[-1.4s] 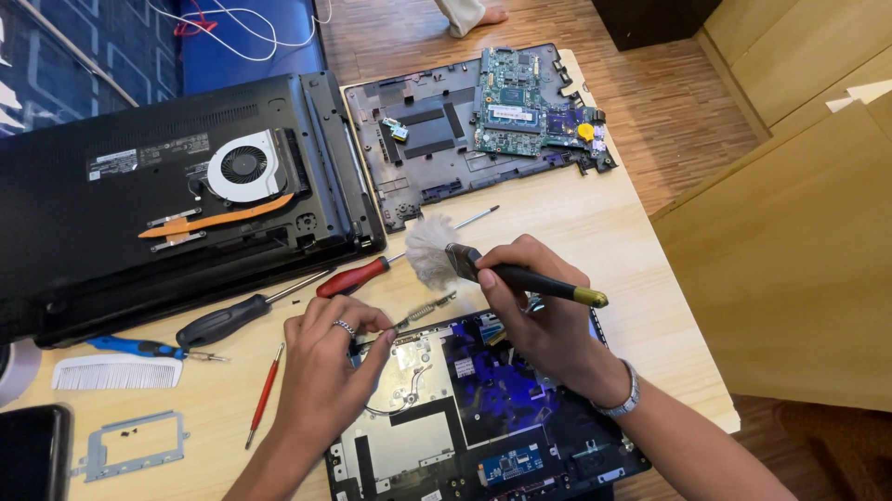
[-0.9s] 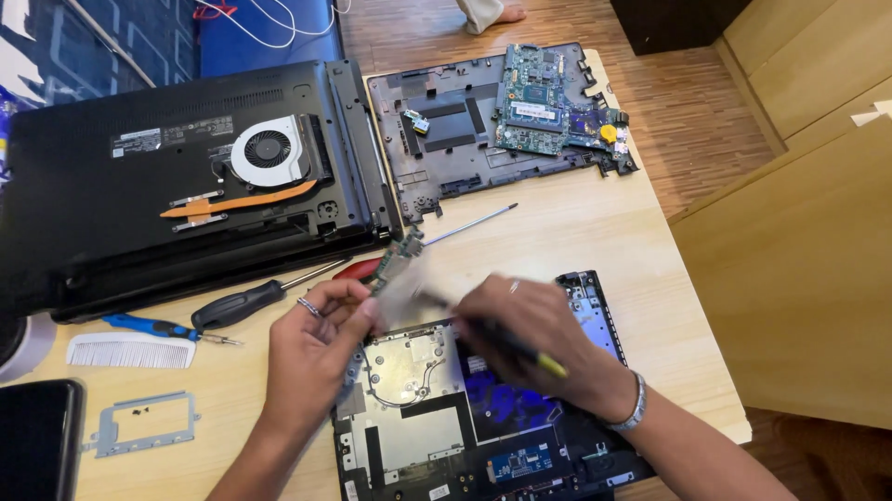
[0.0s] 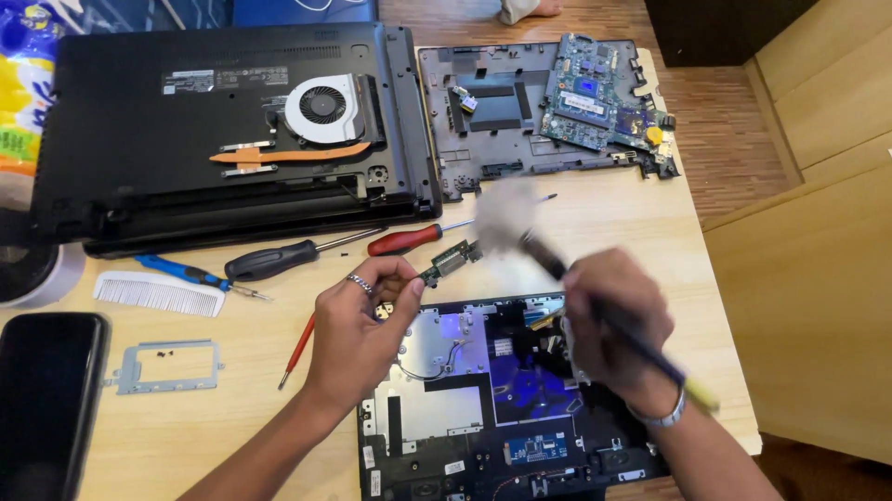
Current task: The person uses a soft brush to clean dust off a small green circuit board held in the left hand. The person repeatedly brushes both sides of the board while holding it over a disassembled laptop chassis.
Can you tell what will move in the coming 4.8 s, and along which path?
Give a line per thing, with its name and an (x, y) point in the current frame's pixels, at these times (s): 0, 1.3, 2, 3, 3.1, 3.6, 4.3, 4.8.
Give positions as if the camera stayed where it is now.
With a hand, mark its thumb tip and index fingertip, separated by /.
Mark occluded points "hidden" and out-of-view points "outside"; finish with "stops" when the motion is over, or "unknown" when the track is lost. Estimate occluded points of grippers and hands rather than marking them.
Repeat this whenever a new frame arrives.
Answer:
soft brush with black handle and yellow tip: (588, 292) (503, 327) (592, 257) (532, 287) (511, 303) (491, 320) (512, 312) (508, 301)
small green circuit board: (445, 263) (430, 252) (423, 236) (450, 294) (449, 306) (449, 326) (462, 319) (469, 293)
left hand: (416, 288)/(414, 277) (414, 285)/(411, 270) (383, 262)/(381, 250) (415, 289)/(410, 277) (419, 296)/(414, 280) (430, 308)/(429, 296) (438, 327)/(433, 284) (462, 327)/(464, 312)
right hand: (560, 292)/(559, 284) (493, 324)/(501, 321) (572, 254)/(573, 244) (514, 288)/(510, 277) (495, 310)/(486, 293) (475, 325)/(473, 313) (487, 308)/(490, 303) (483, 303)/(484, 298)

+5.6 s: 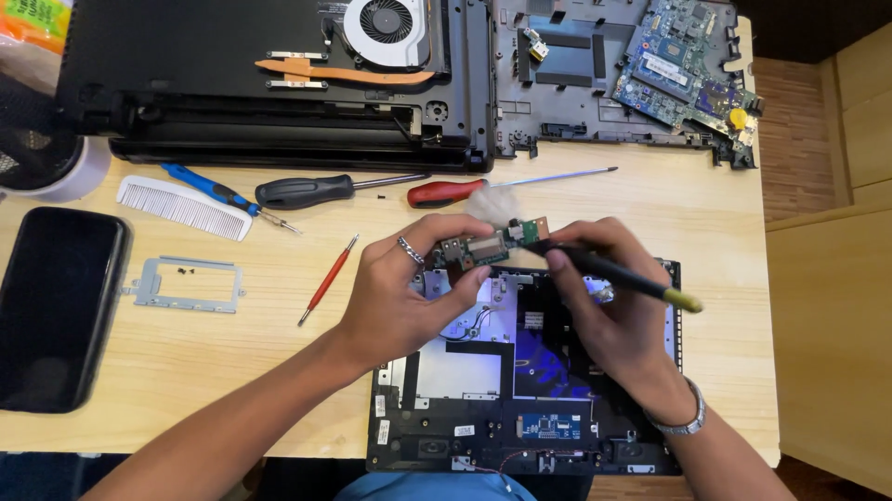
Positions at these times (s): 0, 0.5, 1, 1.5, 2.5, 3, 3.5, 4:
soft brush with black handle and yellow tip: (580, 257) (552, 311) (626, 240) (622, 318) (595, 276) (568, 316) (541, 308) (548, 303)
small green circuit board: (488, 245) (470, 232) (465, 232) (458, 239) (461, 236) (448, 241) (462, 238) (455, 237)
left hand: (485, 271)/(486, 231) (468, 264)/(459, 232) (465, 253)/(464, 228) (473, 255)/(466, 226) (469, 251)/(463, 230) (456, 254)/(457, 224) (462, 264)/(456, 237) (458, 254)/(452, 233)
right hand: (553, 250)/(554, 239) (539, 311)/(536, 301) (600, 242)/(591, 234) (590, 311)/(592, 296) (564, 286)/(562, 279) (548, 316)/(551, 298) (528, 320)/(526, 298) (542, 310)/(528, 305)

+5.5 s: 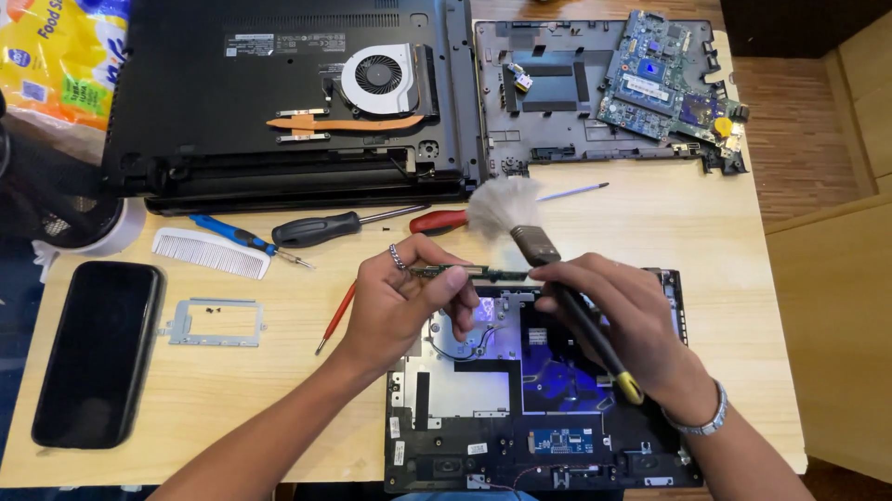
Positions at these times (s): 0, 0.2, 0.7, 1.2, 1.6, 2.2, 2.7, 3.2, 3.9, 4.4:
soft brush with black handle and yellow tip: (559, 285) (569, 285) (551, 299) (556, 300) (617, 273) (596, 329) (659, 293) (625, 345) (641, 249) (597, 239)
small green circuit board: (481, 276) (489, 282) (484, 296) (489, 298) (476, 293) (477, 282) (470, 289) (466, 299) (473, 297) (452, 256)
left hand: (460, 272)/(468, 271) (465, 269)/(470, 289) (475, 281)/(475, 301) (498, 329)/(507, 275) (496, 313)/(500, 262) (464, 292)/(474, 261) (486, 312)/(480, 265) (468, 294)/(476, 261) (485, 313)/(484, 269) (470, 264)/(463, 232)
right hand: (538, 288)/(538, 275) (539, 291)/(541, 276) (528, 307)/(528, 290) (527, 310)/(528, 293) (595, 288)/(593, 265) (585, 345)/(591, 323) (645, 305)/(658, 289) (612, 341)/(615, 321) (618, 241)/(637, 241) (598, 257)/(589, 231)

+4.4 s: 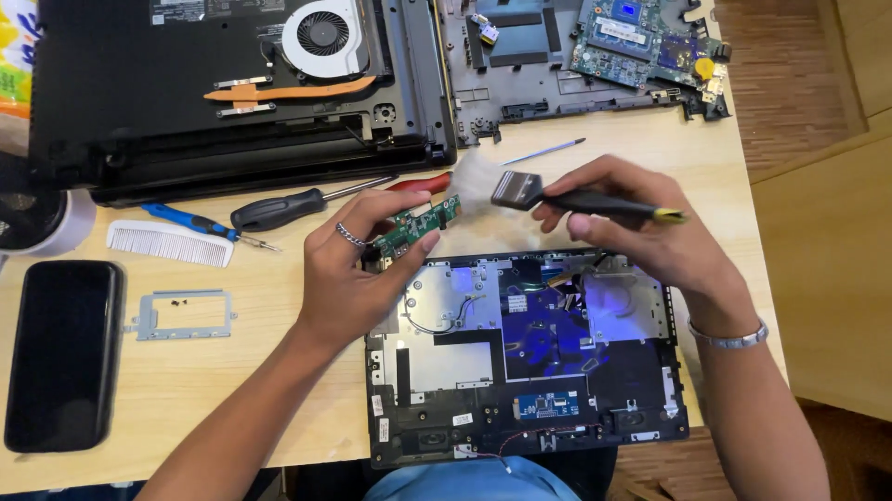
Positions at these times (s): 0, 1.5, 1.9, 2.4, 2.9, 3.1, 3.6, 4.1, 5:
soft brush with black handle and yellow tip: (569, 199) (579, 196) (569, 188) (568, 200) (579, 200) (584, 196) (575, 189) (560, 190) (509, 215)
small green circuit board: (415, 228) (426, 243) (407, 219) (420, 230) (418, 229) (417, 224) (416, 220) (412, 230) (406, 241)
left hand: (435, 235)/(425, 201) (442, 250)/(436, 219) (422, 228)/(415, 197) (437, 239)/(430, 203) (432, 234)/(432, 199) (432, 234)/(430, 199) (430, 232)/(428, 199) (433, 245)/(417, 209) (460, 278)/(440, 245)
right hand: (570, 217)/(560, 190) (595, 201)/(591, 173) (575, 192)/(573, 153) (523, 228)/(511, 188) (533, 209)/(525, 193) (537, 201)/(530, 190) (574, 198)/(558, 162) (567, 192)/(558, 179) (548, 236)/(543, 186)

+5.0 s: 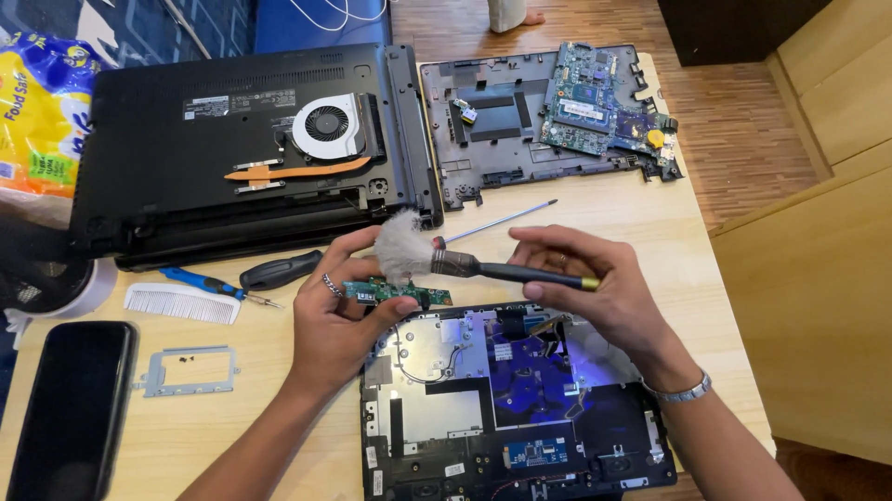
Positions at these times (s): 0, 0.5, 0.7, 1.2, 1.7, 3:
soft brush with black handle and yellow tip: (488, 269) (559, 255) (546, 299) (531, 302) (549, 267) (555, 235)
small green circuit board: (397, 294) (419, 305) (415, 315) (423, 307) (406, 301) (394, 293)
left hand: (445, 326)/(427, 296) (450, 321)/(430, 286) (438, 316)/(422, 283) (445, 314)/(427, 287) (437, 312)/(419, 277) (415, 303)/(400, 270)
right hand: (523, 286)/(516, 243) (580, 261)/(563, 244) (573, 299)/(567, 279) (519, 313)/(525, 303) (529, 274)/(534, 270) (570, 242)/(581, 220)

